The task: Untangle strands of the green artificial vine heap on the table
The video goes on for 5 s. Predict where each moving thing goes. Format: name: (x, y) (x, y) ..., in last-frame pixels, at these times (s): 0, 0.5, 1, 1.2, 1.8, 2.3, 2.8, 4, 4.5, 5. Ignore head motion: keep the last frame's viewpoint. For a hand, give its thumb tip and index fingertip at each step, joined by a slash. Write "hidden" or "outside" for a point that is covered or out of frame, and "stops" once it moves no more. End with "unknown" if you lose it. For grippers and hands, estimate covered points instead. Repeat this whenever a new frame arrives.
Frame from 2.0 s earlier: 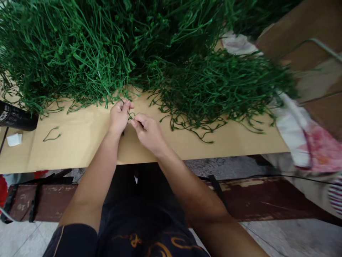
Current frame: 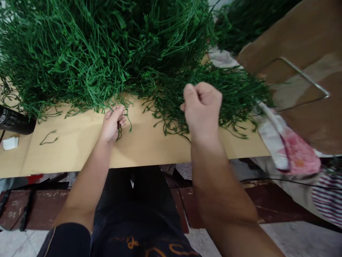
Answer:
branched green vine strand: (122, 121) (128, 123) (131, 123) (133, 123) (129, 123) (131, 116) (132, 115) (124, 123) (128, 124) (120, 133)
small green vine sprig: hidden (138, 125) (146, 128) (148, 129) hidden hidden hidden hidden hidden hidden
left hand: (124, 104)/(117, 115) (136, 107)/(127, 116) (141, 111)/(134, 120) (144, 114)/(133, 124) (137, 117)/(129, 126) (137, 112)/(136, 112) (135, 111)/(138, 113) (111, 97)/(133, 98) (118, 99)/(143, 106) (108, 99)/(117, 115)
right hand: (185, 82)/(193, 101) (164, 98)/(167, 98) (139, 113)/(145, 126) (142, 112)/(145, 123) (224, 57)/(216, 82) (169, 129)/(175, 134) (156, 106)/(158, 109) (150, 124)/(150, 118) (129, 117)/(134, 123) (130, 136)/(132, 146)

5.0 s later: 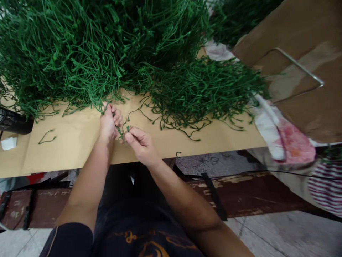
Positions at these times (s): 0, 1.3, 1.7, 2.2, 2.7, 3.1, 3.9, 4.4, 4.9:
branched green vine strand: (119, 128) (126, 129) (124, 123) (122, 125) (126, 127) (125, 128) (123, 127) (124, 127) (126, 127)
left hand: (105, 95)/(115, 111) (140, 111)/(140, 117) (123, 100)/(124, 110) (120, 99)/(121, 108) (135, 107)/(137, 112) (133, 102)/(130, 113) (123, 97)/(122, 110) (129, 102)/(125, 112) unknown
right hand: (127, 130)/(130, 142) (157, 99)/(152, 111) (143, 113)/(140, 125) (164, 105)/(159, 119) (157, 104)/(151, 112) (133, 117)/(135, 114) (127, 116)/(129, 113) (130, 112)/(129, 118) (112, 165)/(111, 176)

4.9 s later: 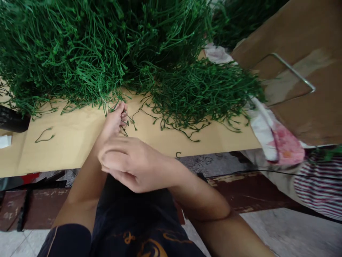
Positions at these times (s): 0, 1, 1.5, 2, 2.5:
branched green vine strand: (127, 127) (130, 126) (139, 135) (149, 145) (149, 145)
right hand: (115, 166)/(114, 178) (158, 98)/(156, 108) (127, 110)/(131, 110) (128, 97)/(136, 107) (129, 94)/(133, 110)

